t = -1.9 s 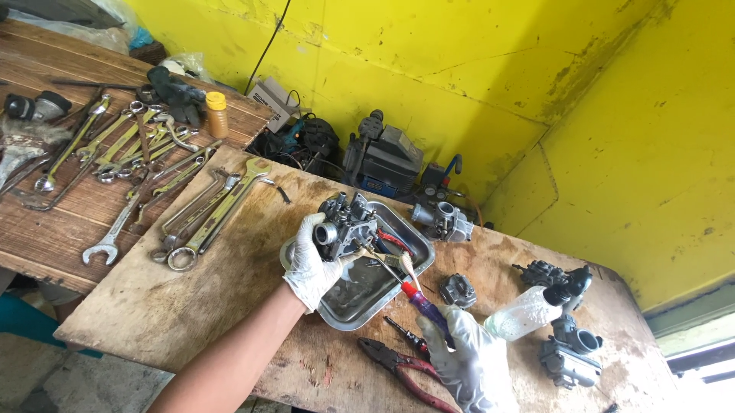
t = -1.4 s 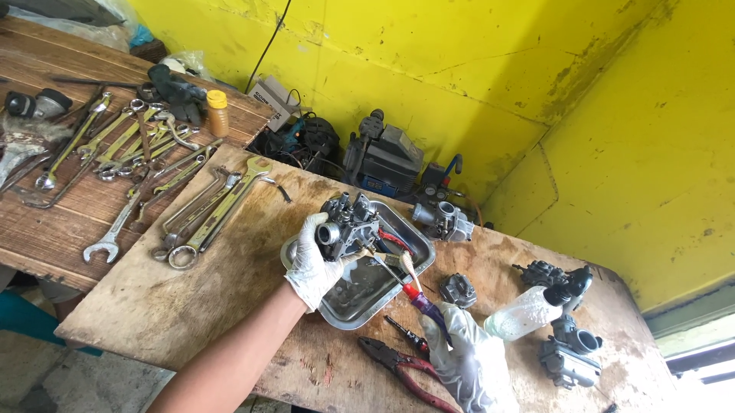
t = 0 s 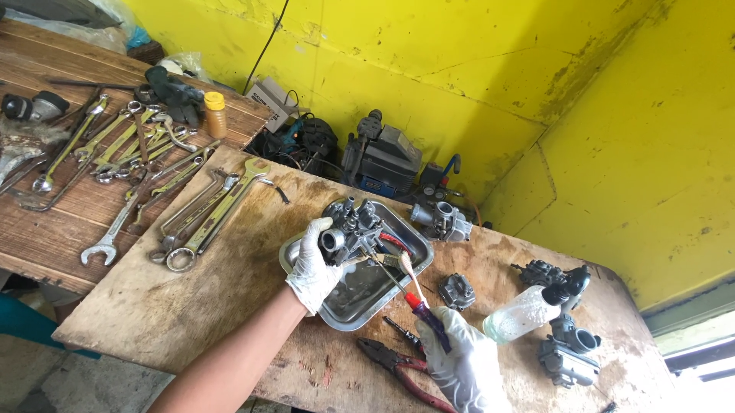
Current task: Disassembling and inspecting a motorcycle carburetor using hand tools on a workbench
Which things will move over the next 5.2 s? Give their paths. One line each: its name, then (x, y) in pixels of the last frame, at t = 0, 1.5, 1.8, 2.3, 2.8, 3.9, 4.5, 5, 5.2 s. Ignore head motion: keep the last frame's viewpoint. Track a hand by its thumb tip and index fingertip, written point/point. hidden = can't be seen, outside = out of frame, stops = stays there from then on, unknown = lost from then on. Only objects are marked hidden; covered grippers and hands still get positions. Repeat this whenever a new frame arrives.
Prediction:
right hand: (423, 328)/(425, 312) (418, 333)/(424, 318) (417, 330)/(417, 315) (418, 330)/(417, 308) (417, 334)/(420, 322) (411, 337)/(417, 323) stops

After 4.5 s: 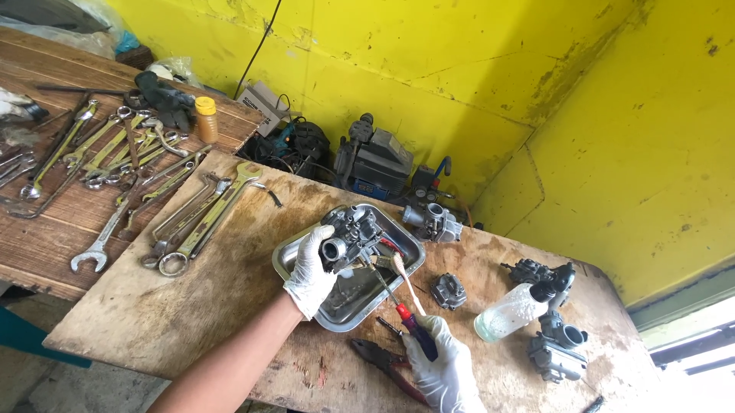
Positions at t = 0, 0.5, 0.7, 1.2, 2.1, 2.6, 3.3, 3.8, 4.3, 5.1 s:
left hand: (327, 226)/(332, 233) (328, 227)/(332, 234) (328, 227)/(332, 236) (330, 227)/(334, 234) (329, 228)/(338, 231) (328, 227)/(335, 232) (330, 227)/(335, 234) (331, 227)/(339, 231) (329, 229)/(330, 239) (295, 222)/(310, 217)

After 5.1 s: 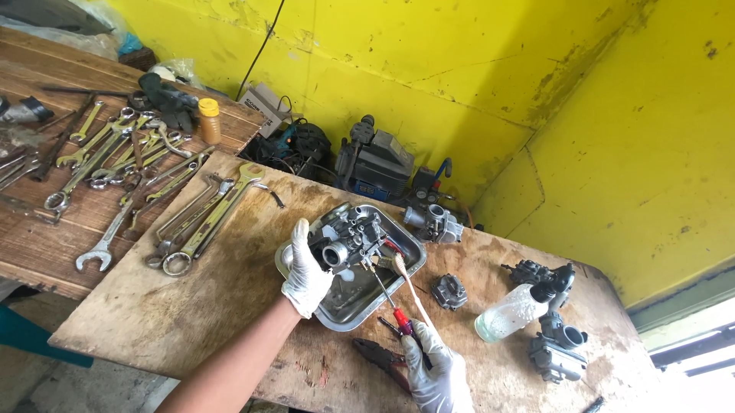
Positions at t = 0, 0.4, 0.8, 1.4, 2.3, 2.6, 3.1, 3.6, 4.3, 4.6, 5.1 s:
grey metal carburetor body: (349, 240) (353, 240) (355, 240) (353, 244) (347, 235) (345, 235) (342, 233) (342, 234) (349, 238) (352, 240) (363, 265)
purple and red screwdriver: (399, 315) (398, 317) (400, 320) (397, 325) (405, 323) (405, 323) (407, 327) stops
small brass carburetor jet: (369, 264) (370, 264) (372, 266) (372, 272) (367, 261) (366, 261) (365, 259) (373, 263) (368, 266) (366, 267) (405, 249)
left hand: (297, 223)/(311, 218) (319, 227)/(326, 220) (338, 234)/(340, 234) (343, 239)/(341, 234) (327, 226)/(334, 228) (326, 225)/(331, 232) (324, 225)/(329, 232) (333, 224)/(332, 229) (341, 234)/(345, 227) (343, 232)/(344, 224) (372, 275)/(364, 237)
right hand: (409, 343)/(415, 320) (405, 346)/(415, 323) (404, 345)/(417, 323) (402, 350)/(414, 327) (412, 344)/(419, 318) (407, 340)/(415, 327) (399, 315)/(408, 305) (376, 271)/(392, 253) (366, 264)/(385, 243) (366, 272)/(381, 248) (404, 256)/(398, 258)

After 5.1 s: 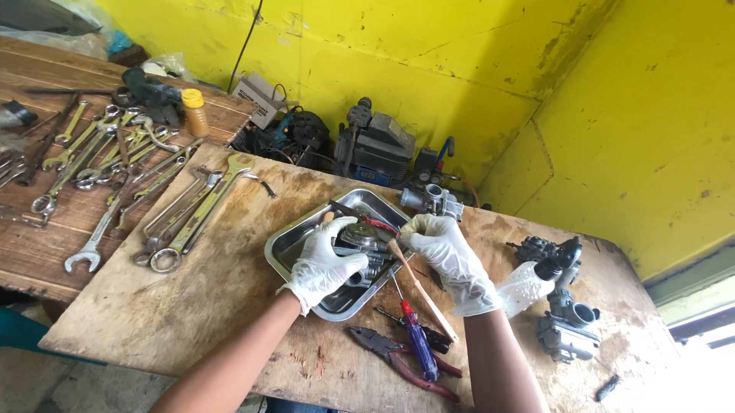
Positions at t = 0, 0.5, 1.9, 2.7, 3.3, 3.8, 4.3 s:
pale pink toothbrush: (423, 294) (423, 294) hidden (427, 302) (410, 265) (417, 255) (423, 271)
small brass carburetor jet: (401, 233) (396, 243) (376, 246) (379, 243) (364, 237) (378, 242) (380, 243)
left hand: (369, 261)/(359, 223) (374, 254)/(351, 222) (377, 255)/(378, 242) (370, 240)/(372, 239) (362, 235)/(363, 230) (363, 239)/(365, 234) (378, 254)/(379, 247)
right hand: (399, 240)/(394, 243) (404, 240)/(402, 240) (368, 252)/(374, 248) (399, 271)/(405, 263) (386, 246)/(386, 238) (388, 241)/(391, 232) (381, 255)/(385, 251)

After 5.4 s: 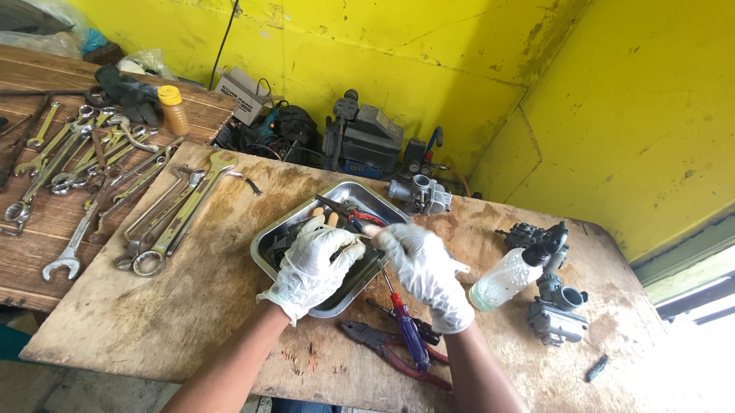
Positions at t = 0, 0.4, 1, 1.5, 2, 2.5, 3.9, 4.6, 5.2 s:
pale pink toothbrush: (417, 249) (415, 250) (416, 250) (409, 259) stops
right hand: (378, 233)/(372, 253) (374, 242)/(375, 255) (376, 242)/(375, 255) (381, 237)/(374, 257) (362, 245)/(363, 240) (374, 238)/(366, 229) (367, 243)/(372, 258) (363, 242)/(363, 241) (371, 258)/(370, 250)

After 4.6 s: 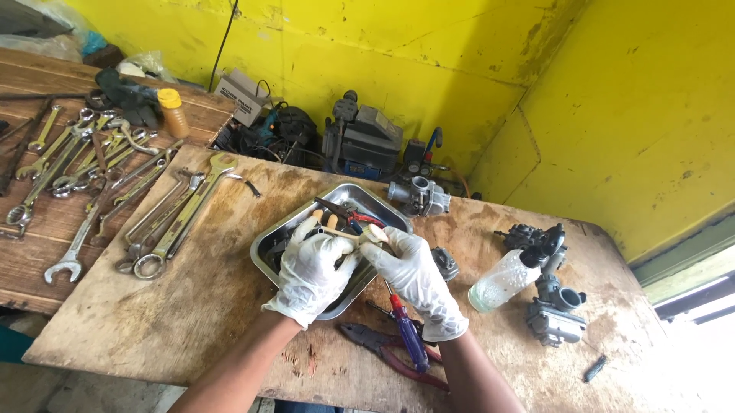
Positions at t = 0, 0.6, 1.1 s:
left hand: (361, 252)/(353, 251) (357, 247)/(344, 241) (340, 229)/(329, 226)
right hand: (362, 243)/(361, 243) (369, 259)/(369, 251) (402, 260)/(396, 265)

